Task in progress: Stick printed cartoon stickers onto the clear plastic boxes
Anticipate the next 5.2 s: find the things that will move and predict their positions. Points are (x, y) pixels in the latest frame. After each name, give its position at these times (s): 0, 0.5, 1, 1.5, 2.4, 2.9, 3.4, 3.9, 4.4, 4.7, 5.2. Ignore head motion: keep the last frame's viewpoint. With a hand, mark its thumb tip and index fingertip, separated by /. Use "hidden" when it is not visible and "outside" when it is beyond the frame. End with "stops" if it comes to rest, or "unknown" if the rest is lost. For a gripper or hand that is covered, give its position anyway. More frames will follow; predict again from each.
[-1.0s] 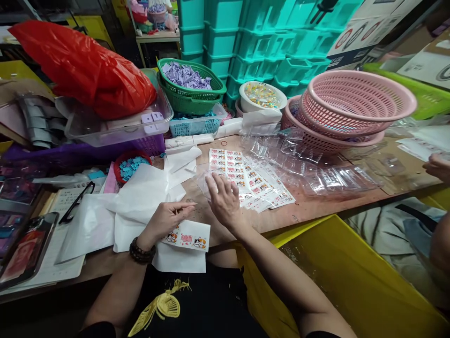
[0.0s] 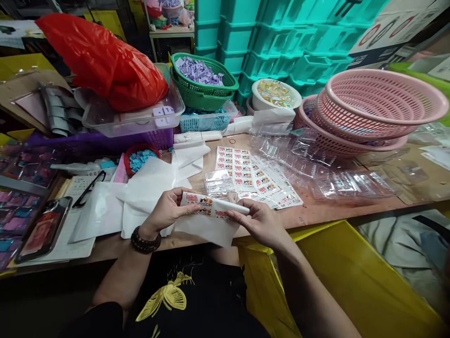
nearly used sticker sheet: (207, 219) (212, 237) (221, 239) (201, 242) (191, 227) (191, 228) (188, 229) (203, 227) (209, 228) (192, 221) (184, 218)
cartoon sticker: hidden hidden (220, 220) (229, 184) (219, 186) (219, 186) (221, 185) hidden hidden hidden hidden
cartoon sticker: hidden hidden hidden hidden hidden hidden hidden hidden (213, 201) (242, 178) (218, 174)
cartoon sticker: hidden hidden hidden hidden hidden hidden hidden hidden hidden (186, 230) (179, 217)
left hand: (200, 206)/(196, 196) (209, 210)/(208, 211) (213, 225)/(209, 225) (192, 206)/(190, 214) (203, 194)/(208, 188) (207, 197)/(213, 181) (205, 199)/(213, 187) (209, 203)/(210, 196) (209, 202)/(207, 208) (185, 195)/(180, 204) (205, 183)/(207, 187)
right hand: (225, 211)/(232, 217) (218, 207)/(218, 208) (231, 218)/(222, 220) (235, 180)/(242, 186) (222, 181)/(230, 185) (220, 181)/(230, 184) (234, 180)/(245, 181) (207, 209)/(216, 218) (217, 201)/(216, 202) (245, 177)/(247, 180) (217, 172)/(221, 172)

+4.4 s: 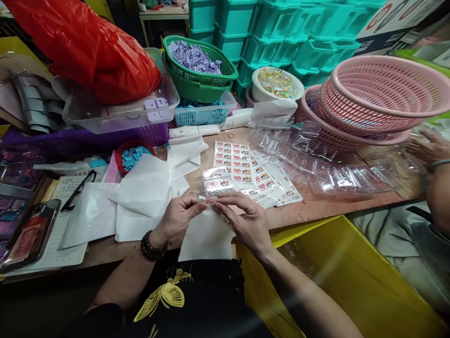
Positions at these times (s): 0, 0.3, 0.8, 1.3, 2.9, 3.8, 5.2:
nearly used sticker sheet: (207, 232) (189, 226) (180, 222) (185, 223) (183, 233) (190, 233) (193, 216)
small stack of clear plastic boxes: (217, 184) (217, 184) (218, 184) (218, 183) (221, 185) (312, 304) hidden
cartoon sticker: (211, 203) (242, 179) (216, 173) (215, 173) (217, 172) hidden hidden
cartoon sticker: hidden (183, 235) (175, 219) (181, 219) (185, 230) (192, 229) (190, 217)
left hand: (207, 204)/(205, 209) (181, 198)/(176, 207) (202, 183)/(204, 186) (201, 184)/(204, 180) (207, 185)/(201, 170) (223, 182)/(209, 200) (181, 161)/(181, 176)
right hand: (216, 205)/(214, 205) (245, 178)/(247, 180) (215, 170)/(219, 171) (216, 170)/(219, 173) (228, 193)/(239, 173) (322, 299)/(310, 286) (218, 182)/(222, 189)

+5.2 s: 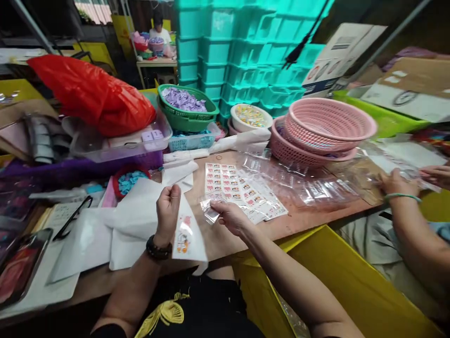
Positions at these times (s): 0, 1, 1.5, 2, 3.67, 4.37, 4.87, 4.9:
nearly used sticker sheet: (187, 235) (199, 241) (189, 236) (170, 231) (147, 209) stops
clear plastic box: (210, 209) (194, 204) (194, 204) hidden hidden (201, 214) stops
clear plastic box: (211, 212) (194, 207) (194, 207) hidden hidden (201, 220) stops
cartoon sticker: (184, 235) (202, 237) (197, 237) (180, 229) (224, 189) (204, 211) stops
left hand: (175, 183)/(175, 196) (195, 226)/(190, 216) (180, 215)/(186, 219) (170, 214)/(172, 217) unknown
right hand: (209, 200)/(213, 207) (194, 228)/(195, 226) (201, 227)/(195, 229) (176, 218)/(174, 214) (217, 203)/(220, 189) (209, 208)/(217, 217) (204, 208)/(214, 215) (204, 208)/(214, 215)

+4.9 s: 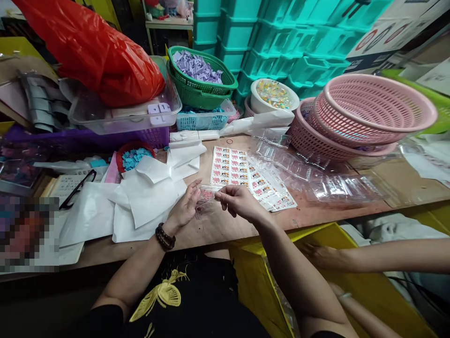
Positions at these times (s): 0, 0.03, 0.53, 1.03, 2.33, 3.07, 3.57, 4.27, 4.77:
clear plastic box: (206, 199) (206, 199) (206, 198) (208, 197) (216, 197) (209, 204) (191, 189) (189, 183) (178, 181)
clear plastic box: (205, 205) (205, 205) (205, 204) (206, 203) (215, 204) (211, 214) (222, 211) (204, 211) (206, 209)
cartoon sticker: (209, 194) (209, 194) (208, 195) (209, 195) (216, 188) (206, 193) (187, 178) hidden hidden
left hand: (199, 188)/(202, 180) (199, 188)/(202, 180) (203, 191)/(201, 180) (205, 191)/(201, 182) (209, 187)/(202, 190) (214, 195)/(212, 188) (192, 173)/(201, 182) (197, 174)/(189, 183) (200, 207)/(211, 196)
right hand: (211, 193)/(220, 201) (211, 193)/(220, 201) (210, 192)/(220, 201) (212, 194)/(222, 201) (217, 204)/(226, 200) (213, 213)/(220, 201) (221, 209)/(225, 204) (220, 195)/(219, 202) (236, 186)/(232, 188)

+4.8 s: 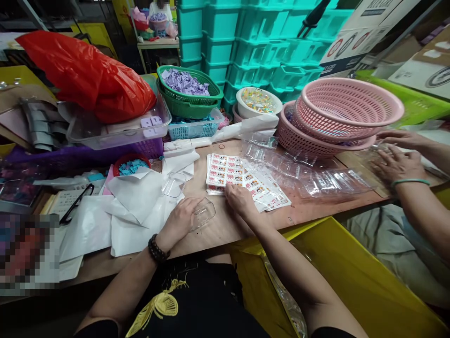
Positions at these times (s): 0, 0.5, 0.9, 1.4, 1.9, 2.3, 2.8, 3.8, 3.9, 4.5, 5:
full cartoon sticker sheet: (225, 173) (201, 190) (203, 215) (200, 245) (194, 243) (195, 253) (194, 246) (190, 241) (190, 240) (193, 237) (201, 161)
cartoon sticker: hidden hidden hidden hidden hidden hidden hidden hidden hidden (202, 214) (228, 176)
left hand: (196, 212)/(206, 200) (200, 180)/(197, 169) (193, 205)/(175, 172) (210, 223)/(211, 222) (208, 219)/(206, 222) (207, 218)/(205, 219) (205, 219)/(205, 221) (198, 212)/(194, 223) (197, 211)/(197, 220) (204, 212)/(198, 218) (180, 137)/(182, 141)
right hand: (230, 189)/(227, 192) (211, 222)/(203, 213) (223, 204)/(228, 204) (216, 219)/(222, 221) (213, 218)/(216, 219) (214, 220)/(215, 213) (214, 221)/(205, 215) (207, 223)/(193, 218) (206, 222)/(190, 222) (207, 217)/(194, 223) (229, 196)/(231, 182)

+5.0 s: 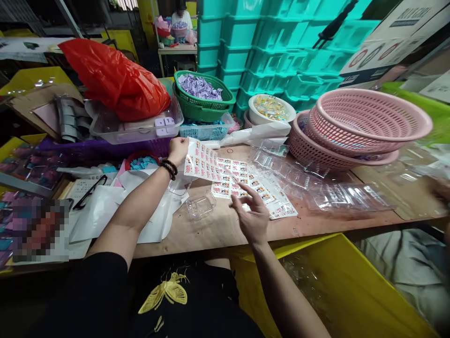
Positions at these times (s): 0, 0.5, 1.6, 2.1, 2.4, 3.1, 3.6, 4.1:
clear plastic box: (179, 191) hidden hidden hidden hidden (176, 191) (203, 226) (316, 325)
clear plastic box: (200, 207) (187, 202) (191, 201) (190, 198) (192, 196) (219, 191) (212, 249) (314, 328)
cartoon sticker: (233, 178) (224, 192) (201, 205) (201, 203) (202, 204) (229, 199) (204, 264) hidden
left hand: (190, 138)/(191, 142) (188, 193)/(185, 187) (188, 192)/(196, 189) (188, 191)/(196, 189) (197, 199)/(195, 190) (191, 197)/(186, 186) (195, 225)/(195, 229) (218, 213)/(218, 200)
right hand: (232, 198)/(235, 184) (221, 200)/(247, 190) (209, 200)/(214, 207) (207, 198)/(214, 205) (207, 198)/(213, 205) (229, 200)/(229, 192) (214, 265)/(207, 225) (296, 302)/(312, 315)

